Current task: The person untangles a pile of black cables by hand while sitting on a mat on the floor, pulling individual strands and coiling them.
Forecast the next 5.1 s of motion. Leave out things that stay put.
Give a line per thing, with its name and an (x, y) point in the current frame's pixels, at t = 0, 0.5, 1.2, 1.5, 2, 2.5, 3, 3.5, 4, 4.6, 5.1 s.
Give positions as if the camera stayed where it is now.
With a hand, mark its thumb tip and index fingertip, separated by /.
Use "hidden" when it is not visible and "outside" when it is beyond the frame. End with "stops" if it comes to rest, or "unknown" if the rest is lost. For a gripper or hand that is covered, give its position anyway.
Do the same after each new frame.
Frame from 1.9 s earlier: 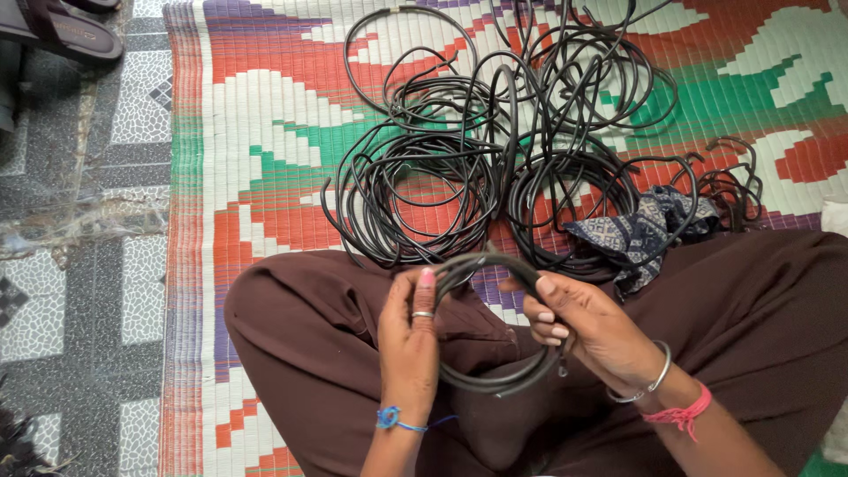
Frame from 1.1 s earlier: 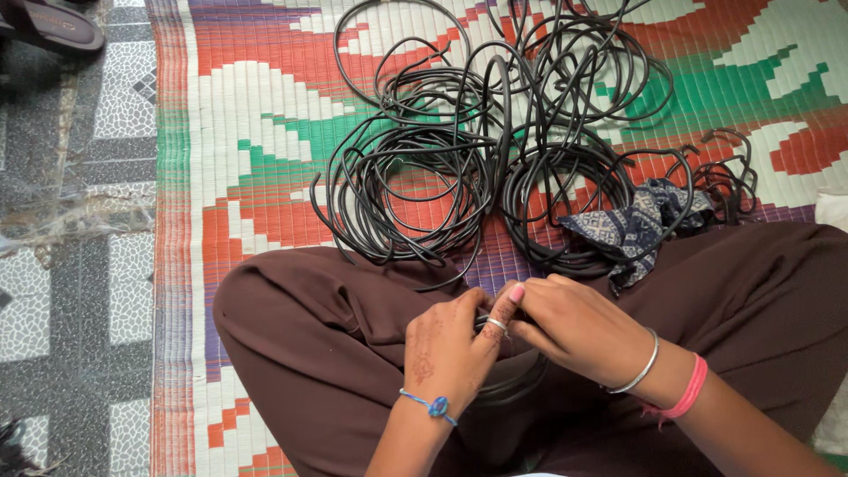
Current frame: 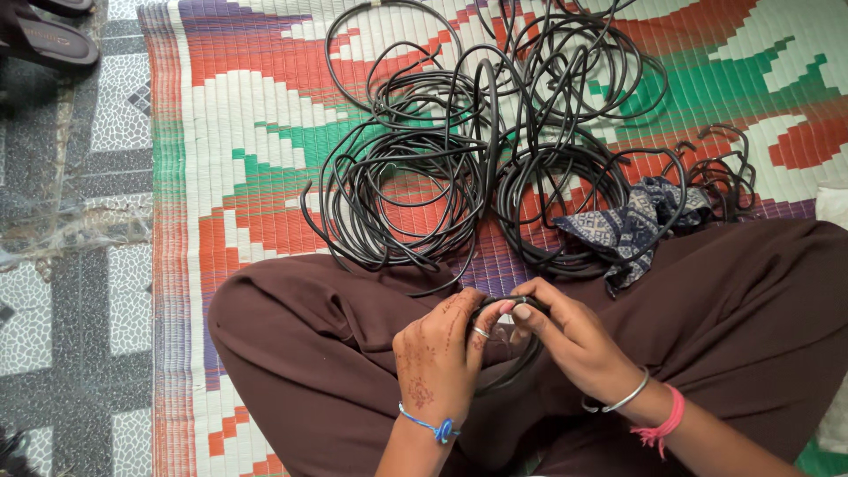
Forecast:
small coil of black cable: (498, 342) (501, 341) (555, 289) (573, 268) (594, 238) (578, 240) (573, 245) (659, 220) (647, 230) (659, 241) (653, 252)
bunch of short black wire scraps: (718, 176) (718, 176) (718, 176) (690, 195) (679, 190) (685, 178) (690, 181) (689, 185) (715, 159) (741, 119) (730, 132)
left hand: (499, 308)/(481, 294) (520, 318)/(484, 315) (574, 259)/(542, 260) (579, 237)/(548, 242) (602, 202)/(564, 200) (583, 203)/(554, 218) (575, 208)/(547, 217) (672, 182)/(630, 209) (656, 191)/(620, 219) (665, 199)/(631, 227) (658, 210)/(628, 230)
right hand: (520, 308)/(509, 310) (526, 323)/(515, 301) (633, 212)/(612, 186) (707, 129)/(687, 143) (667, 157)/(685, 154) (694, 140)/(699, 122) (685, 131)/(691, 128) (701, 184)/(731, 160) (752, 141)/(767, 135) outside/(803, 112) (754, 142)/outside

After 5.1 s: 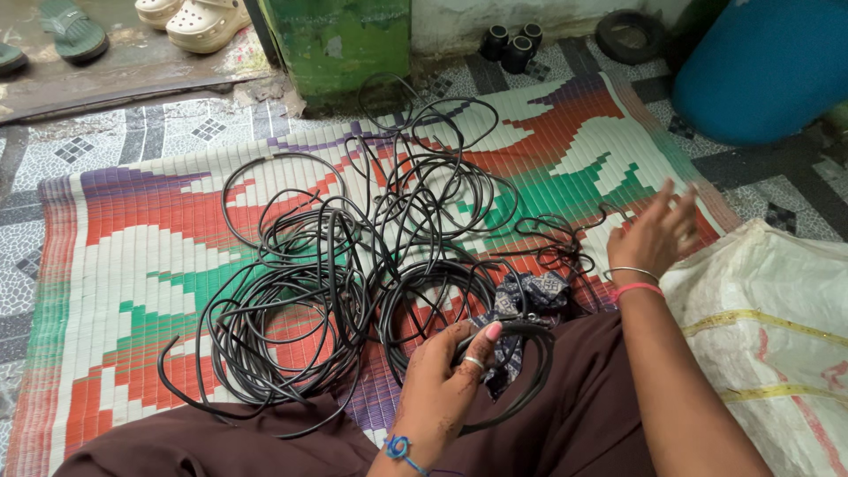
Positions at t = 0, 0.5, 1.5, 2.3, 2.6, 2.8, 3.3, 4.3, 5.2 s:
small coil of black cable: (501, 374) (499, 379) (482, 381) (473, 383) (461, 392) (457, 392) (447, 391) (455, 400) (475, 409)
blue patterned cloth: (525, 311) (510, 298) (474, 266) stops
short black wire piece: hidden hidden (538, 256) (453, 325) (436, 344) (437, 340) (431, 358) (447, 370) (475, 366)
left hand: (494, 333)/(482, 349) (491, 341)/(478, 358) (477, 341)/(462, 344) (460, 377)/(439, 384) (453, 382)/(435, 396) (441, 372)/(429, 379) (414, 354)/(415, 344) (434, 368)/(435, 355) (465, 386)/(463, 363)
right hand: (609, 234)/(663, 186) (535, 271)/(537, 254) (564, 273)/(558, 269) (475, 353)/(471, 337) (461, 361)/(454, 355) (456, 375)/(458, 372) (443, 410)/(452, 415) (469, 436)/(474, 395) (476, 388)/(503, 379)

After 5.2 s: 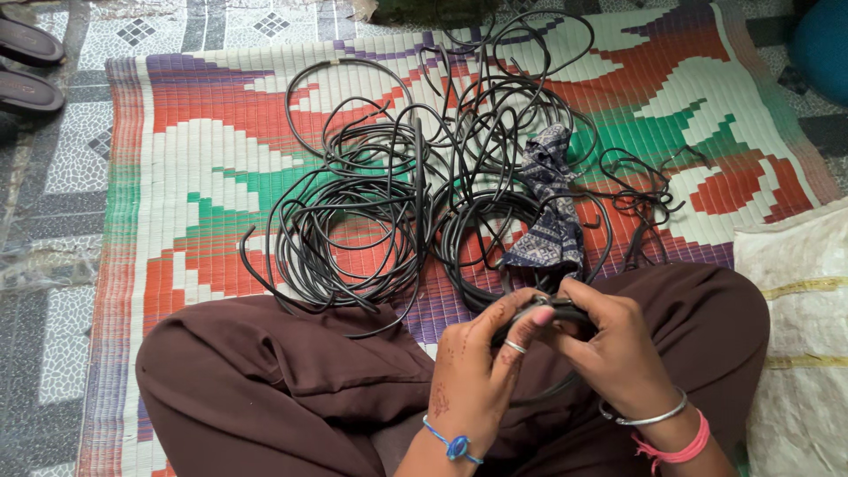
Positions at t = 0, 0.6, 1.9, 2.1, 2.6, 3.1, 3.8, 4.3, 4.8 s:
small coil of black cable: (541, 342) (542, 347) (535, 335) (537, 344) (494, 328) (525, 336) (519, 350) (525, 354) (530, 354)
short black wire piece: (546, 302) (546, 292) (543, 295) (541, 298) (550, 318) (550, 322) (537, 322) (544, 315) (551, 343)
left hand: (543, 316)/(537, 297) (556, 331)/(548, 281) (535, 320)/(528, 285) (527, 314)/(522, 287) (499, 352)/(537, 308) (515, 350)/(523, 297) (524, 349)/(509, 302) (526, 340)/(523, 299) (524, 378)/(539, 321)
right hand: (539, 325)/(567, 319) (545, 322)/(569, 311) (530, 324)/(571, 290) (530, 320)/(568, 309) (584, 354)/(532, 282) (565, 366)/(546, 320) (553, 358)/(541, 345) (546, 345)/(553, 313) (569, 362)/(524, 359)

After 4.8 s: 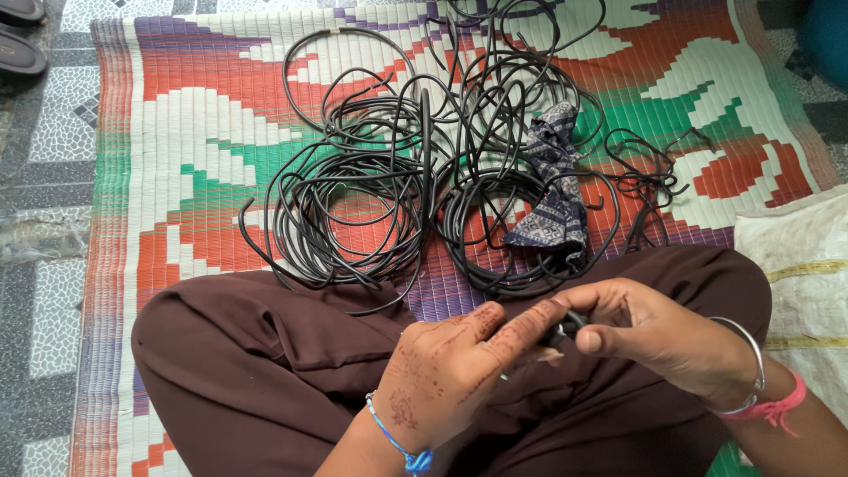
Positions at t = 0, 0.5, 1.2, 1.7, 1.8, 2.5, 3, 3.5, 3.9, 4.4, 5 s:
small coil of black cable: (543, 334) (541, 312) (535, 330) (527, 331) (521, 334) (537, 308) (568, 284) (567, 281) (564, 282) (608, 272) (637, 232)
short black wire piece: (564, 323) (558, 293) (557, 313) (552, 315) (543, 317) (559, 280) (578, 247) (586, 246) (593, 253) (648, 249) (662, 227)
left hand: (537, 357)/(555, 299) (535, 323)/(534, 266) (519, 352)/(528, 292) (526, 349)/(514, 301) (513, 351)/(506, 302) (494, 297)/(486, 262) (499, 288)/(494, 280) (488, 297)/(502, 302) (498, 286)/(500, 289) (541, 265)/(533, 241) (554, 242)/(581, 179)
right hand: (583, 343)/(534, 339) (564, 307)/(542, 284) (555, 333)/(533, 300) (541, 333)/(540, 294) (532, 332)/(527, 297) (583, 306)/(564, 284) (616, 270)/(597, 245) (614, 273)/(595, 251) (623, 280)/(604, 258) (671, 295)/(659, 264) (673, 280)/(656, 249)

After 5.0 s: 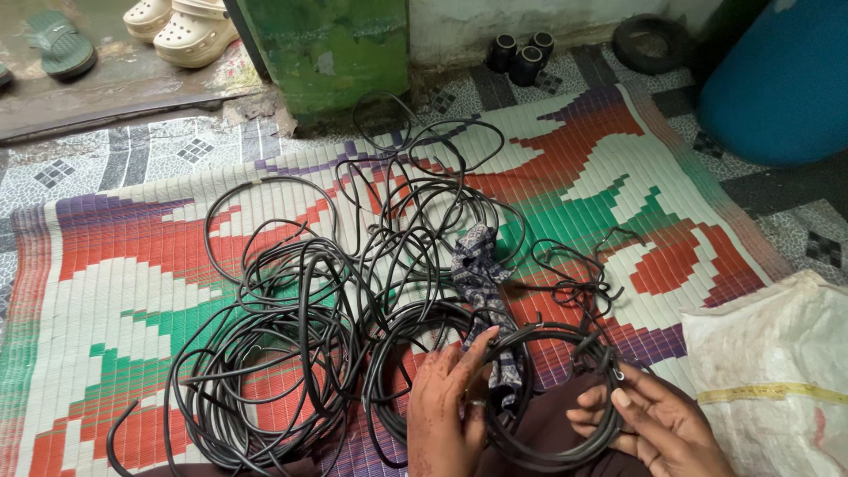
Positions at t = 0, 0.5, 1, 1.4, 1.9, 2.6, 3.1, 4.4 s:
small coil of black cable: (550, 396) (562, 371) (570, 217) (560, 213) stops
blue patterned cloth: (484, 302) (484, 302) (484, 302) (484, 302) (486, 316) (553, 286) stops
short black wire piece: (594, 355) (609, 328) hidden hidden hidden hidden hidden hidden
long black cable strand: hidden hidden hidden hidden (410, 333) (378, 382) (372, 420) outside
left hand: (475, 398)/(486, 330) (505, 370)/(478, 311) (466, 279)/(489, 273) (452, 286)/(478, 287) (410, 388)/(405, 359) (379, 426)/(354, 409) (361, 422)/(366, 414) outside/(338, 472)
right hand: (627, 403)/(604, 362) (642, 372)/(618, 352) (596, 241)/(591, 241) (554, 250)/(547, 239) (493, 347)/(484, 303) (485, 321)/(489, 304) (435, 439)/(427, 414) (464, 432)/(451, 418)

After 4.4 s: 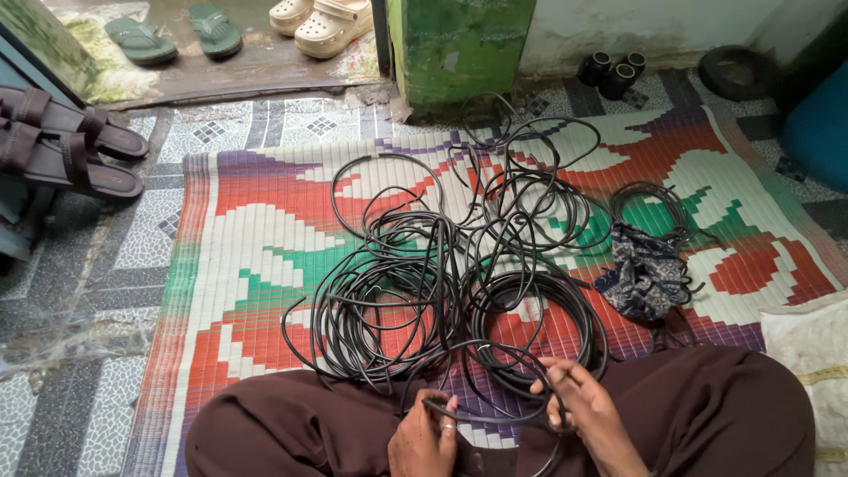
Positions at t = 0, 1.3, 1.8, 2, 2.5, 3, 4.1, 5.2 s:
long black cable strand: (493, 411) (575, 443) (575, 455) (574, 449) (544, 447) (537, 448) (427, 411) (363, 416)
left hand: (455, 406)/(439, 397) (553, 414)/(532, 380) (518, 431)/(490, 409) (525, 440)/(514, 401) (483, 456)/(482, 402) (507, 468)/(498, 428) (375, 339)/(391, 338) (465, 409)/(446, 400)
right hand: (559, 374)/(542, 366) (662, 374)/(646, 373) (765, 357)/(735, 375) (802, 365)/(769, 369) (736, 323)/(721, 329) (670, 331)/(645, 321) (598, 377)/(615, 332) (618, 364)/(609, 369)

